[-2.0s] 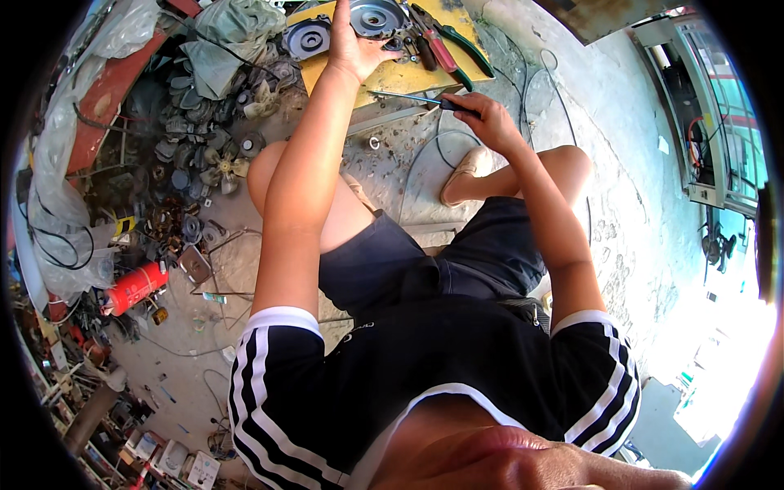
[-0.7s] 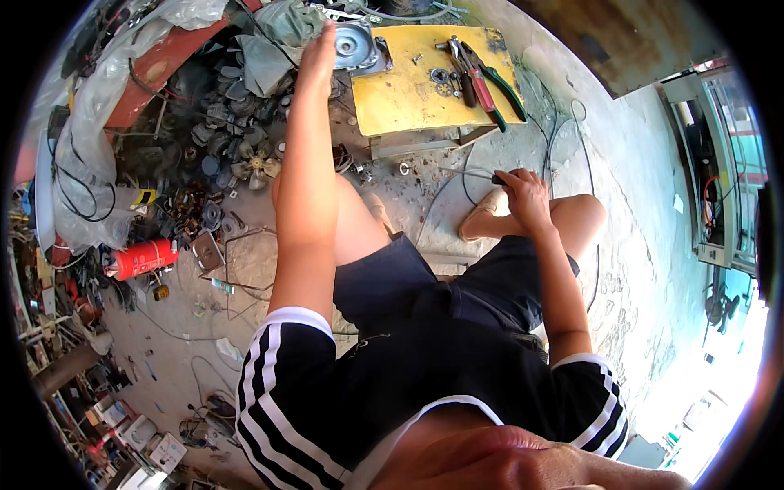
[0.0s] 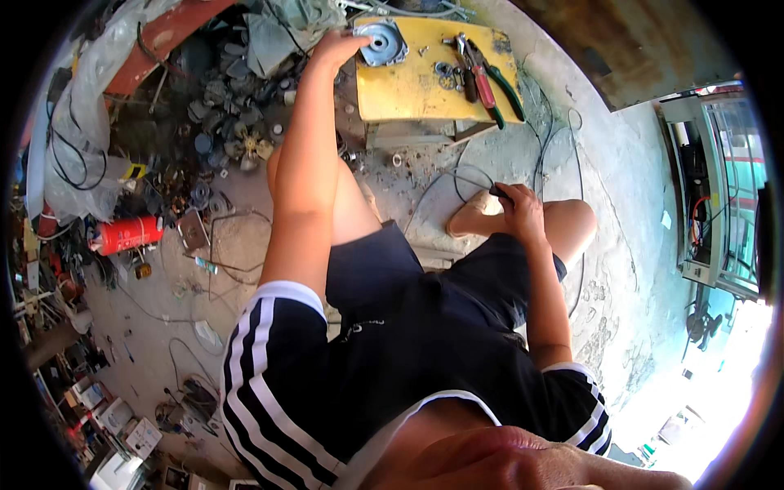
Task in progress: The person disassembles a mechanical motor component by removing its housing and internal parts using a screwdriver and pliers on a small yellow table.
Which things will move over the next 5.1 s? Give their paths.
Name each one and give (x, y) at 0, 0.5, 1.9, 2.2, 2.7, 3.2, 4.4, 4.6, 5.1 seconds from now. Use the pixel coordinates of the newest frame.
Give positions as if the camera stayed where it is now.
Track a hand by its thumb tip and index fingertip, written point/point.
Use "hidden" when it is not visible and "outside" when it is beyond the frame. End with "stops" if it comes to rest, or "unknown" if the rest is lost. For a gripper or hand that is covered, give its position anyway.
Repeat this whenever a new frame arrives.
round silver motor end cover: (382, 43) (270, 68) (292, 164) stops
black-handled screwdriver: (491, 189) (496, 193) (506, 196) (507, 198) (506, 201) stops
small bunch of metal bolts: hidden hidden (360, 162) (351, 158) (337, 152) (322, 146) (336, 149) stops
left hand: (371, 39)/(364, 37) (258, 59)/(259, 62) (352, 160)/(358, 164) (365, 141)/(369, 150) (366, 136)/(367, 142) (321, 146)/(319, 144) (323, 153)/(325, 152) stops

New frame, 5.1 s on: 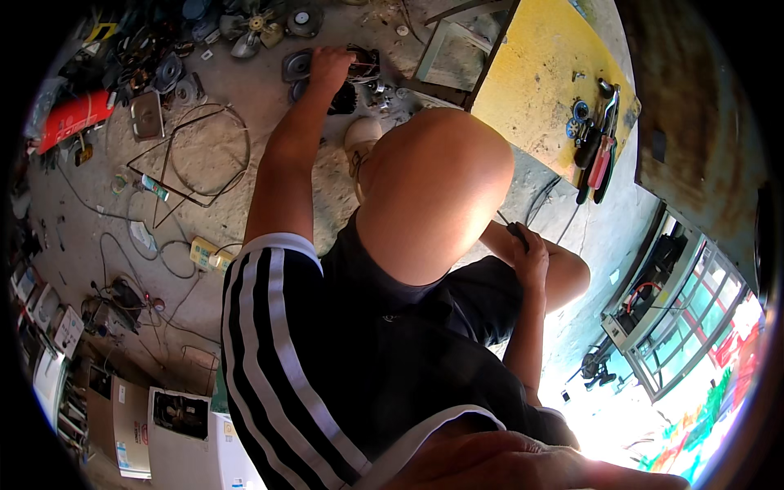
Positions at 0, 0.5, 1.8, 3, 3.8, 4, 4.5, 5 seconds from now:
black-handled screwdriver: (512, 228) (513, 228) (501, 225) (598, 112) (590, 137) (590, 137) hidden hidden
red-handled screwdriver: (601, 159) (601, 159) (601, 159) (601, 159) (634, 142) (620, 136) (634, 166) (634, 166)
small bunch of metal bolts: (360, 64) (359, 65) hidden hidden (583, 47) (583, 45) (584, 41) (584, 36)
left hand: (345, 62)/(349, 61) (347, 62)/(352, 62) (322, 106)/(313, 89) (598, 111)/(610, 111) (610, 36)/(600, 45) (588, 64)/(571, 44) (555, 64)/(546, 40) (602, 32)/(602, 34)
right hand: (516, 239)/(521, 225) (517, 240)/(520, 226) (511, 245)/(513, 230) (597, 138)/(605, 139) (623, 145)/(621, 142) (610, 137)/(609, 135) (598, 138)/(599, 134) (576, 115)/(579, 104)

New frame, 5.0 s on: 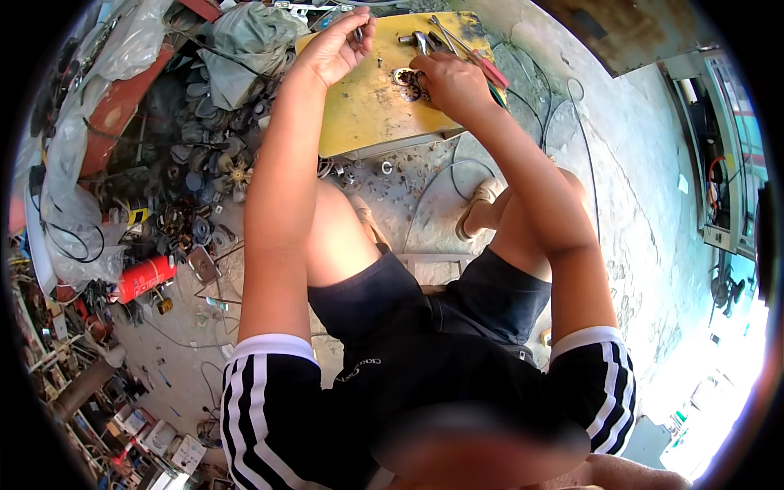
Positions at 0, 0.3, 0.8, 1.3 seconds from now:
small bunch of metal bolts: (359, 33) (363, 37) (371, 45) (372, 63)
left hand: (360, 17)/(368, 16) (393, 41)/(380, 50) (373, 22)/(376, 30) (363, 41)/(372, 43)
right hand: (422, 79)/(418, 69) (417, 74)/(414, 63) (407, 81)/(409, 71) (406, 64)/(413, 48)

